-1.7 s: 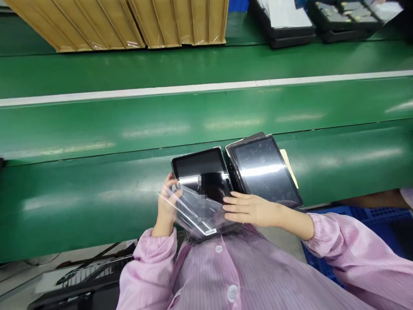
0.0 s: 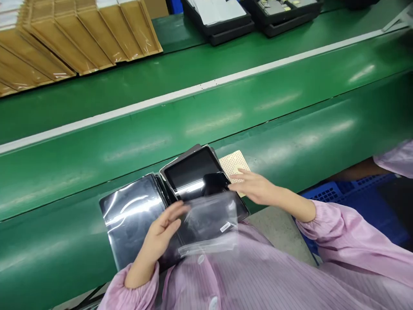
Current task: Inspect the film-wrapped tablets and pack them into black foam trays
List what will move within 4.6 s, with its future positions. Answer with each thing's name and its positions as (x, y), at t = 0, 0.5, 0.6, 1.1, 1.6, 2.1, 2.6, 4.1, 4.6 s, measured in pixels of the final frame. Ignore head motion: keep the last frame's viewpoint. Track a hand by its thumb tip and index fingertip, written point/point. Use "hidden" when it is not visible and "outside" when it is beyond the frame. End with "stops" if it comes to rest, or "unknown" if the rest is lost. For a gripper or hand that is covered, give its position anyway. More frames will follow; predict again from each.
film-wrapped tablet: (137, 222) (137, 222) (137, 222) (137, 222) (153, 228) (136, 244) (114, 263) (116, 287) outside
film-wrapped tablet: (203, 189) (203, 189) (203, 189) (211, 194) (216, 208) (157, 230) (148, 243) (137, 269) (109, 298)
left hand: (180, 220)/(185, 203) (172, 206)/(176, 179) (172, 206)/(171, 176) (175, 230)/(191, 218) (132, 231)/(123, 229) (130, 234)/(132, 231) (131, 242)/(130, 243) (95, 227)/(88, 206) (70, 230)/(71, 214)
right hand: (244, 189)/(230, 193) (207, 183)/(212, 181) (199, 165)/(205, 167) (223, 183)/(227, 176) (224, 198)/(229, 185) (172, 210)/(178, 205) (149, 237)/(161, 218) (109, 275)/(112, 239) (62, 237)/(70, 214)

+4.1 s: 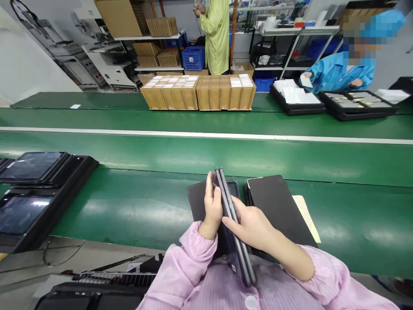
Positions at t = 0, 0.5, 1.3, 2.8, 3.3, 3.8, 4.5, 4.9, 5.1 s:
film-wrapped tablet: (231, 226) (227, 228) (225, 229) (225, 209) (230, 201) (226, 193) (234, 203) (248, 213) (245, 212)
film-wrapped tablet: (237, 226) (232, 228) (230, 229) (231, 207) (236, 199) (234, 189) (244, 200) (253, 208) (251, 208)
left hand: (217, 186)/(210, 174) (215, 180)/(212, 173) (218, 186)/(212, 173) (209, 169)/(219, 164) (210, 163)/(216, 159) (221, 196)/(216, 174) (228, 214)/(223, 180) (258, 248)/(241, 217) (257, 245)/(242, 218)
right hand: (225, 217)/(223, 199) (216, 180)/(216, 172) (218, 188)/(215, 172) (218, 174)/(212, 165) (219, 166)/(214, 164) (236, 188)/(226, 166) (250, 189)/(234, 177) (259, 208)/(241, 192) (257, 216)/(239, 194)

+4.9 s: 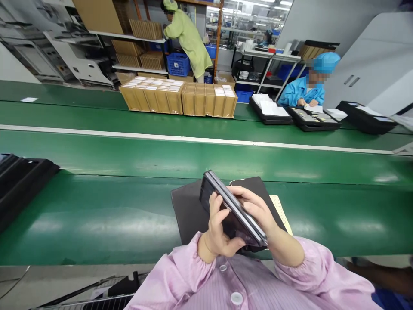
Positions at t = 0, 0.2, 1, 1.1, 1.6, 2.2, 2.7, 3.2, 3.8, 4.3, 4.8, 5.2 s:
film-wrapped tablet: (232, 211) (230, 210) (227, 212) (229, 211) (227, 214) (227, 218) (221, 235) (202, 195) hidden hidden (180, 218) (207, 226)
film-wrapped tablet: (237, 206) (235, 205) (229, 207) (232, 207) (236, 213) (238, 223) (230, 241) (219, 213) (219, 241) (222, 237) (281, 196) (272, 210)
left hand: (242, 245)/(226, 215) (241, 242)/(227, 216) (241, 243)/(230, 220) (240, 240)/(229, 219) (241, 245)/(226, 221) (216, 185)/(215, 169) (209, 198)/(214, 193) (214, 237)/(211, 226) (210, 255)/(209, 236) (206, 246)/(201, 229) (174, 241)/(165, 237) (185, 253)/(185, 238)
right hand: (243, 204)/(226, 192) (241, 211)/(224, 192) (228, 206)/(214, 195) (227, 203)/(213, 197) (240, 228)/(219, 200) (229, 184)/(220, 173) (234, 237)/(201, 230) (243, 167)/(235, 172) (229, 229)/(240, 242) (249, 216)/(248, 206) (274, 200)/(269, 182) (240, 200)/(239, 209)

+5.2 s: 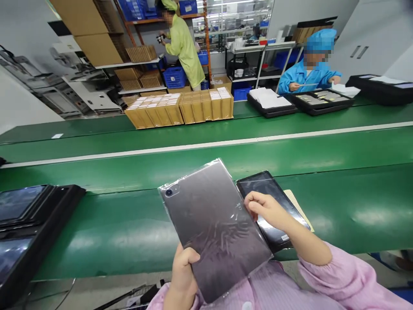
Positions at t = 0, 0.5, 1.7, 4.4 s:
film-wrapped tablet: (214, 229) hidden (219, 221) (363, 212)
right hand: (245, 200)/(245, 209) outside (238, 207)/(233, 191) (270, 193)/(272, 179)

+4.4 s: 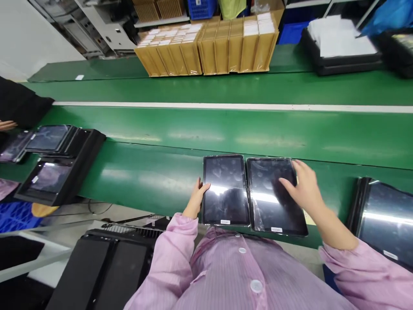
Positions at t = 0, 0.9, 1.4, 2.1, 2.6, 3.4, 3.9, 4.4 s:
film-wrapped tablet: (225, 189) (225, 180) stops
left hand: (209, 182)/(203, 176) (174, 178)/(173, 184) (203, 225)/(208, 226) (256, 206)/(254, 193) (258, 217)/(255, 217) (254, 205)/(252, 205) (237, 179)/(247, 165) (241, 182)/(247, 188)
right hand: (281, 177)/(289, 161) (257, 191)/(255, 190) (215, 227)/(209, 227) (306, 207)/(306, 196) (302, 175)/(298, 167) (331, 233)/(315, 238) (294, 207)/(284, 208) (321, 157)/(302, 174)

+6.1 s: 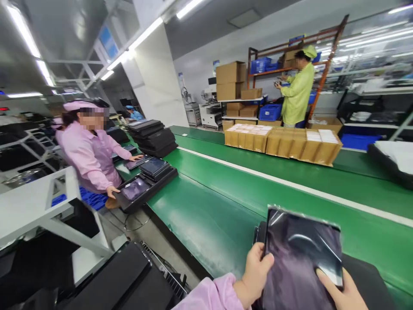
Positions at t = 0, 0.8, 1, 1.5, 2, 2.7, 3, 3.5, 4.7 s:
film-wrapped tablet: (263, 250) (310, 251) (309, 254) (303, 264) (295, 253) (295, 243) (294, 242) (295, 245) (306, 239)
film-wrapped tablet: (302, 260) (308, 245) (307, 248) (313, 269) (302, 258) (300, 248) (300, 248) (301, 250) (314, 244)
left hand: (272, 255)/(268, 251) (280, 253)/(278, 235) (277, 254)/(275, 234) (289, 218)/(285, 213) (291, 210)/(289, 204) (292, 214)/(289, 205) (293, 215)/(289, 205) (293, 221)/(287, 204) (291, 198)/(300, 197)
right hand: (315, 267)/(320, 260) (350, 286)/(335, 255) (340, 285)/(328, 254) (304, 255)/(308, 233) (294, 212)/(290, 205) (292, 217)/(290, 206) (293, 218)/(291, 207) (295, 222)/(294, 204) (301, 201)/(301, 196)

